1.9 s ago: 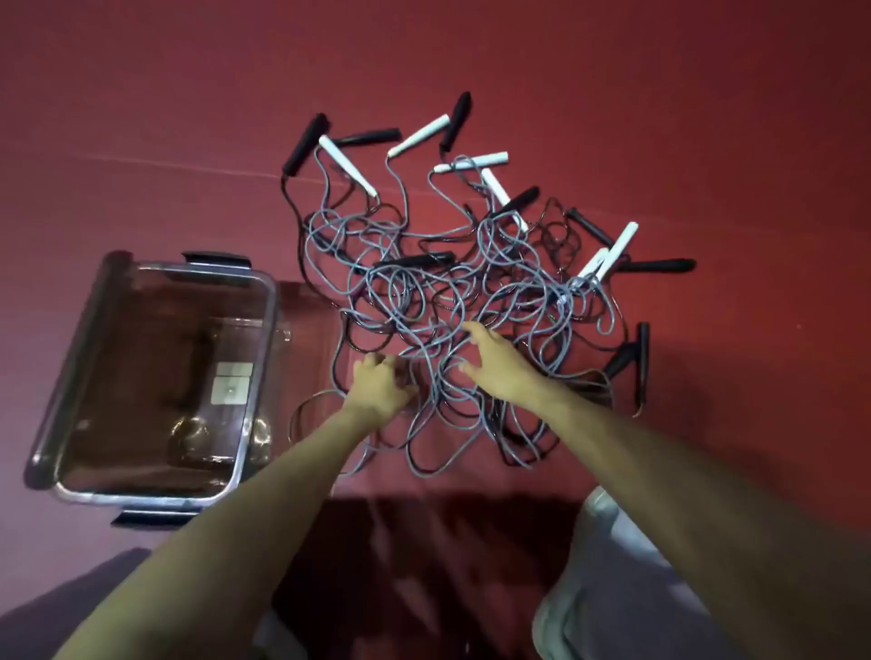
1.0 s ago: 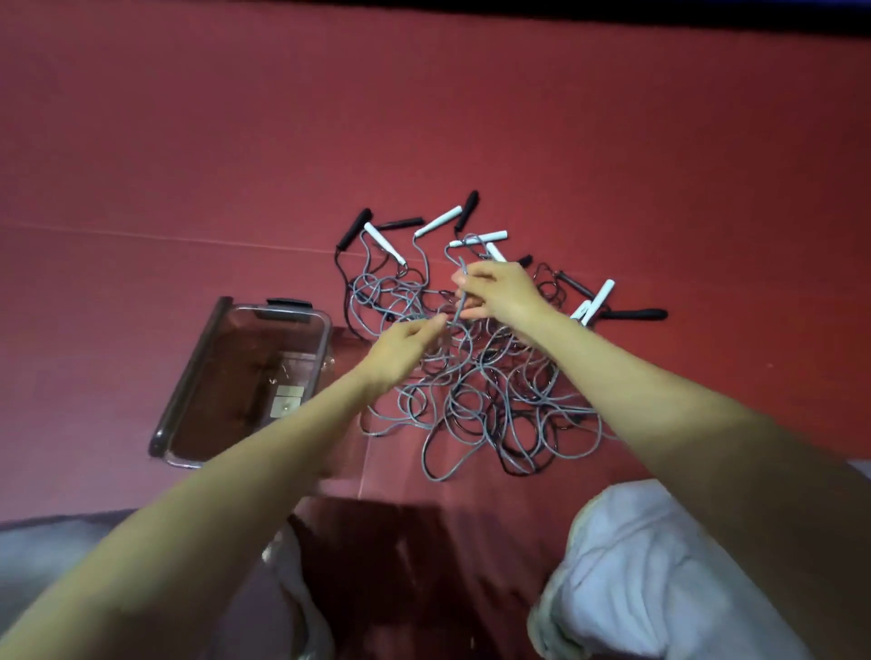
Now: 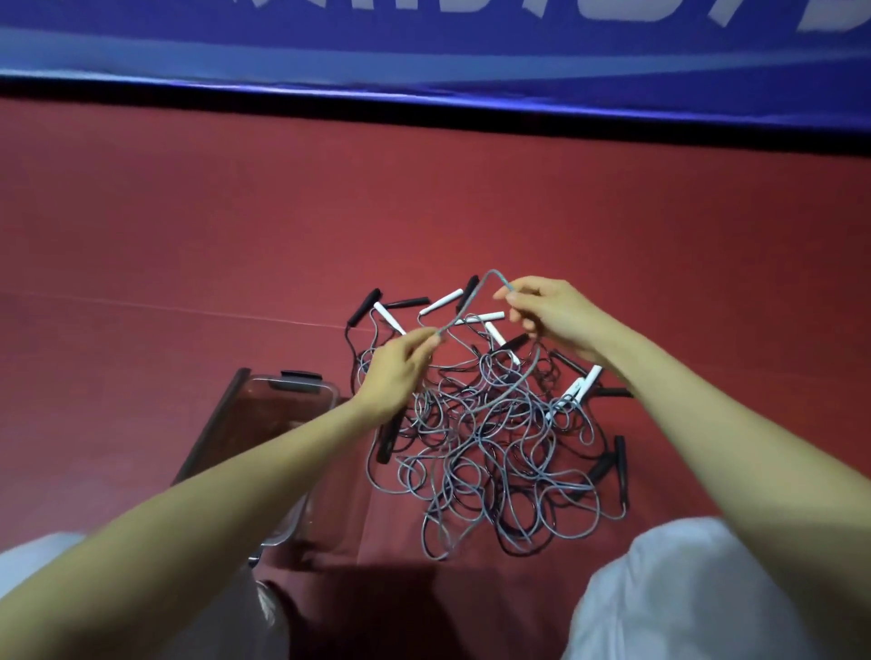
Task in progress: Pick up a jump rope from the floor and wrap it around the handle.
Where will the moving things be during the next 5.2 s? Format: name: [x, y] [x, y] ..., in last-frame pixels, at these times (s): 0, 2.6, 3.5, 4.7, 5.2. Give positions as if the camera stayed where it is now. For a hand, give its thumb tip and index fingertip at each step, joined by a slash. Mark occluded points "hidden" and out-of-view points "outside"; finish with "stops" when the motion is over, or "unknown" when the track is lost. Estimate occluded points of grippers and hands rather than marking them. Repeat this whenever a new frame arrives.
gray jump rope with black handles: [460, 327] [407, 342] [459, 342] [465, 342] [452, 300]
left hand: [440, 334]/[448, 341] [430, 303]/[428, 313] [470, 339]/[464, 347] [451, 363]/[458, 335] [408, 291]/[404, 293]
right hand: [506, 301]/[491, 302] [428, 393]/[426, 362] [480, 354]/[506, 368] [526, 348]/[528, 357] [554, 344]/[573, 357]

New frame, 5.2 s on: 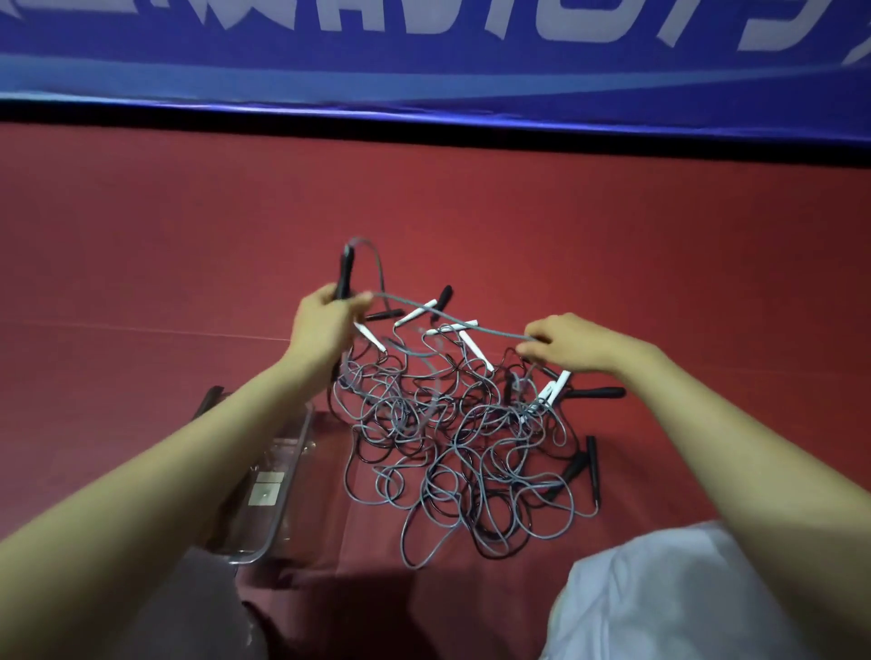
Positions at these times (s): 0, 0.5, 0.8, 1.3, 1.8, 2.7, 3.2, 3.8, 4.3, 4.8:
gray jump rope with black handles: [415, 310] [438, 336] [429, 316] [438, 337] [416, 332] [415, 346] [427, 334] [419, 416] [420, 474] [414, 457]
left hand: [371, 303]/[367, 305] [452, 335]/[447, 344] [386, 305]/[386, 308] [451, 342]/[449, 340] [369, 337]/[367, 333] [366, 359]/[362, 348] [419, 315]/[416, 324] [399, 407]/[395, 410] [407, 465]/[406, 469] [399, 444]/[402, 447]
right hand: [514, 348]/[533, 359] [463, 341]/[486, 356] [500, 367]/[508, 387] [454, 341]/[446, 342] [500, 353]/[507, 367] [527, 362]/[536, 376] [483, 376]/[499, 379] [497, 394]/[498, 387] [444, 497]/[458, 486] [445, 452]/[449, 457]

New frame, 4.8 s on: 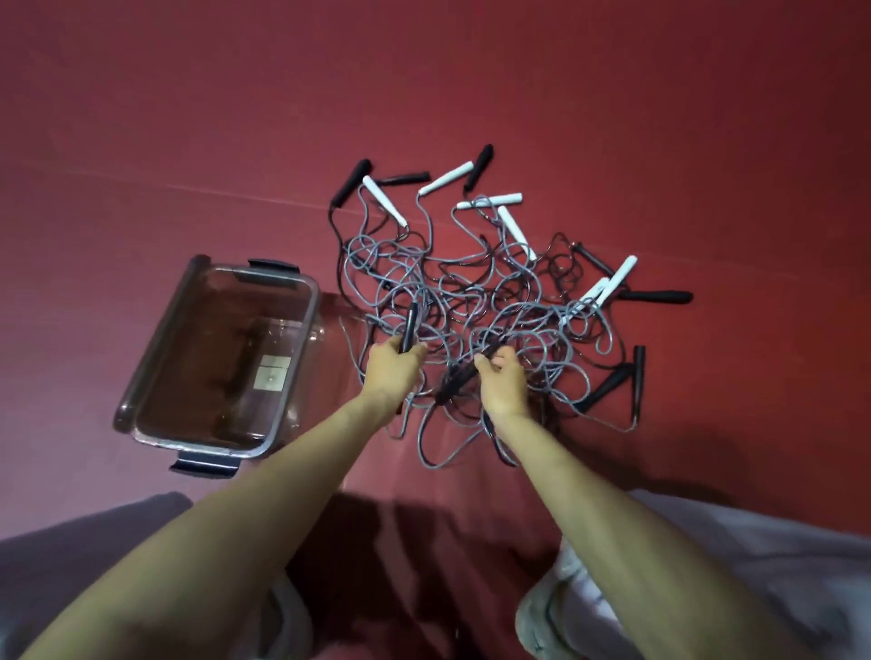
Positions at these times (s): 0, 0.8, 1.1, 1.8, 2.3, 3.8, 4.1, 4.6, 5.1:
gray jump rope with black handles: [438, 361] [491, 187] [515, 233] [530, 229] [564, 234] [654, 33] [547, 92] [484, 124] [465, 147]
left hand: [422, 345]/[425, 349] [399, 77]/[380, 75] [468, 195]/[468, 183] [450, 36]/[464, 24] [494, 106]/[502, 121] [590, 175]/[562, 207] outside/[472, 27] outside/[394, 17] outside
right hand: [475, 357]/[480, 363] [641, 64]/[624, 104] [574, 175]/[557, 183] [492, 187]/[471, 164] [522, 239]/[511, 212] outside [495, 59]/[496, 76] [430, 194]/[460, 158] [429, 220]/[434, 178]

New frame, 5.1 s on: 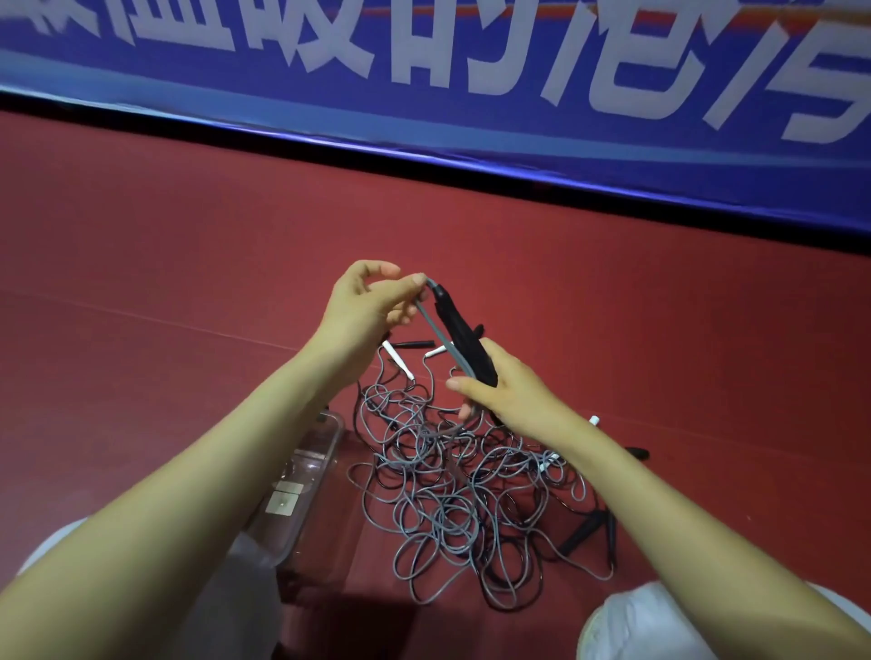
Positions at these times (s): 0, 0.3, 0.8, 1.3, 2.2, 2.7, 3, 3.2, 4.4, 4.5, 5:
gray jump rope with black handles: [465, 348] [474, 354] [480, 352] [464, 359] [459, 345] [460, 348] [488, 312] [549, 291] [548, 301] [548, 294] [435, 419]
left hand: [422, 281]/[398, 271] [431, 286]/[423, 285] [468, 342]/[477, 338] [462, 325]/[460, 330] [462, 318]/[458, 315] [462, 317]/[452, 313] [475, 298]/[491, 332] [492, 344]/[502, 374] [499, 356]/[487, 385] [490, 364]/[482, 404] [426, 404]/[433, 414]
right hand: [445, 381]/[448, 359] [456, 376]/[459, 373] [453, 370]/[444, 370] [441, 394]/[433, 387] [434, 365]/[435, 374] [431, 373]/[446, 391] [464, 342]/[451, 358] [519, 301]/[502, 318] [516, 308]/[509, 329] [522, 303]/[511, 323] [453, 483]/[439, 452]

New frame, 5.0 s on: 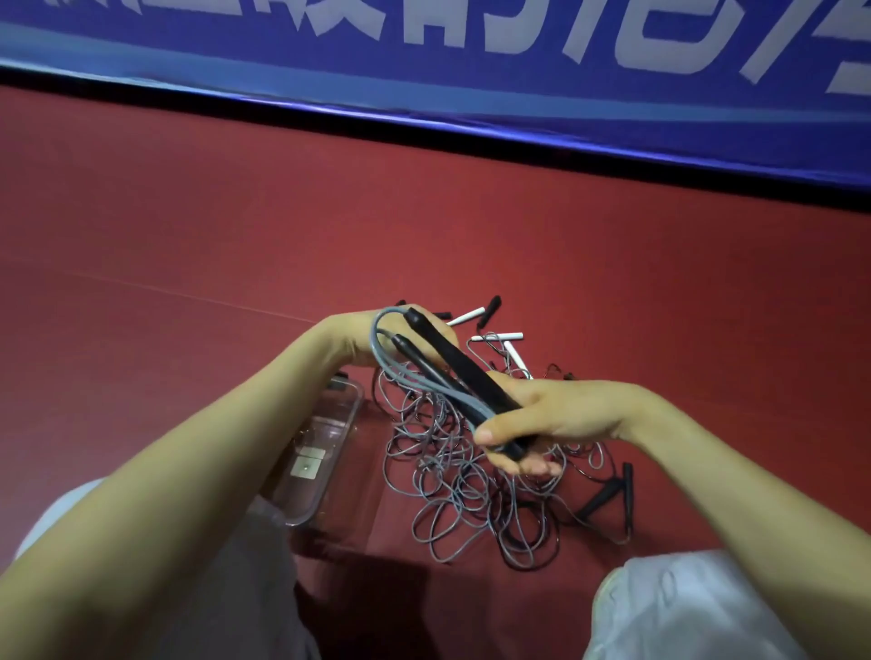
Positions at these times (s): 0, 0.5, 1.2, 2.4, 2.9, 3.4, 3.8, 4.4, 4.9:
gray jump rope with black handles: [456, 381] [514, 336] [526, 279] [480, 330] [468, 411] [515, 308] [535, 282] [513, 284] [525, 242]
left hand: [447, 367]/[454, 377] [523, 367]/[509, 370] [516, 341]/[520, 342] [459, 355]/[453, 357] [476, 385]/[480, 376] [503, 343]/[495, 366] [515, 312]/[518, 320] [520, 328]/[494, 333] [487, 267]/[489, 289]
right hand: [475, 442]/[460, 414] [545, 358]/[546, 325] [534, 316]/[546, 282] unknown

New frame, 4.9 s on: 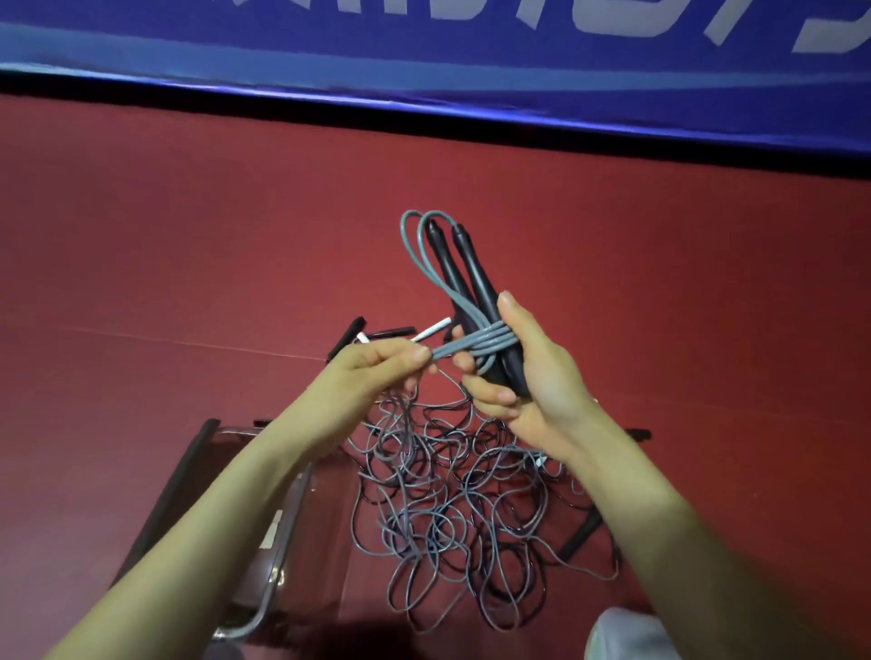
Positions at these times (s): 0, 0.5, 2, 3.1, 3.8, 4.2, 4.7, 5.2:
gray jump rope with black handles: [479, 316] [440, 371] [475, 387] [423, 588] [481, 376] [477, 373] [457, 410] [469, 418]
left hand: [434, 349]/[437, 380] [430, 401]/[428, 397] [454, 444]/[451, 432] [416, 525]/[412, 504] [441, 435]/[454, 433] [443, 426]/[434, 434] [448, 425]/[457, 394] [463, 432]/[454, 413]
right hand: [497, 297]/[456, 337] [460, 360]/[400, 392] [447, 458]/[473, 360] [410, 613]/[448, 568] [475, 410]/[498, 336] [455, 417]/[473, 355] [460, 392]/[439, 403] [477, 379]/[439, 400]

